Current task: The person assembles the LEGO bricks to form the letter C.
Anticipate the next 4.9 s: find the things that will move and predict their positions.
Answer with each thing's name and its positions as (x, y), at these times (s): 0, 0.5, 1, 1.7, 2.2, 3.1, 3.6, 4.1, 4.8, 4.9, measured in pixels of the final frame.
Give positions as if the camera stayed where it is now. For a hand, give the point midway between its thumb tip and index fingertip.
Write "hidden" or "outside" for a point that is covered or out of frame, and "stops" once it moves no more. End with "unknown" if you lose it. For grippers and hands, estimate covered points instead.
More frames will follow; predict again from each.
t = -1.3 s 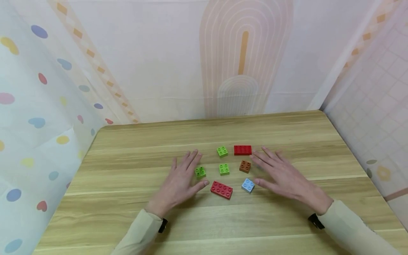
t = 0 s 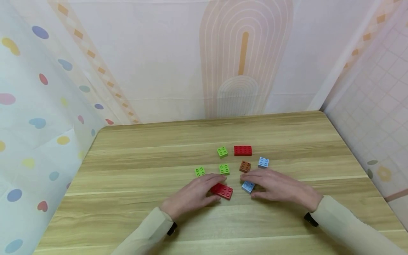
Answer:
light blue 2x2 brick: (248, 186) (249, 187) (250, 186) (252, 183) (250, 181) (241, 183) (239, 183) stops
right hand: (236, 187) (237, 188) (238, 186) (239, 183) (238, 181) (228, 182) (227, 183) (226, 185) stops

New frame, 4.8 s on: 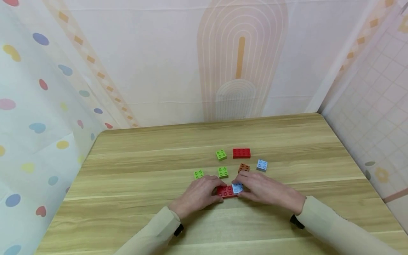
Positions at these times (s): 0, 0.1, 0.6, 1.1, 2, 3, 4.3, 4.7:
lime green 2x2 brick: (199, 174) (199, 174) (199, 174) (199, 174) (199, 174) (199, 174) (201, 176) (207, 177)
left hand: (216, 192) (216, 191) (217, 189) (219, 187) (217, 186) (194, 172) (193, 175) (200, 176)

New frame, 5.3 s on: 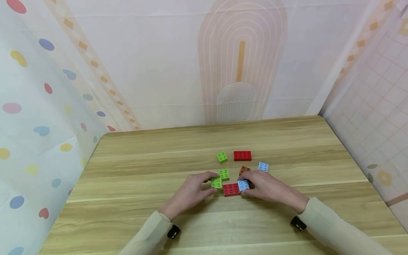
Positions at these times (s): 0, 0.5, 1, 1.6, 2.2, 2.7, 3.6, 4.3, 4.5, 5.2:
lime green 2x2 brick: (216, 183) (221, 184) (222, 185) (223, 187) (223, 187) (223, 189) (223, 189) (224, 191) (224, 191) hidden
left hand: (209, 182) (214, 184) (215, 184) (216, 186) (216, 187) (216, 187) (215, 189) stops
right hand: (229, 187) (229, 187) (229, 187) (229, 187) (229, 187) (229, 187) (230, 188) (230, 190) (228, 188) (220, 173)

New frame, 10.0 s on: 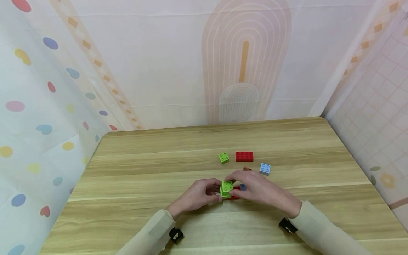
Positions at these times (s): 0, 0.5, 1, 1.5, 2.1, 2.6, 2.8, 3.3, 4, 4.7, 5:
left hand: (215, 192) (215, 192) (214, 191) (213, 189) (213, 191) (214, 189) (218, 188) (219, 189) (219, 189) (218, 176) (216, 169)
right hand: (218, 187) (216, 189) (215, 189) (215, 189) (216, 190) (219, 188) (226, 187) (232, 189) stops

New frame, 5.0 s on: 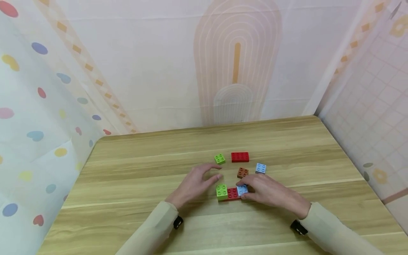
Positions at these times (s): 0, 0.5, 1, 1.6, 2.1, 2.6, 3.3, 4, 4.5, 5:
lime green 2x2 brick: (220, 159) (220, 159) (220, 159) (220, 159) (220, 158) (218, 157) (217, 158) (217, 165) (217, 170) (219, 174)
left hand: (212, 171) (212, 162) (214, 157) (213, 155) (213, 157) (211, 158) (209, 158) (209, 164) (210, 170) (211, 174)

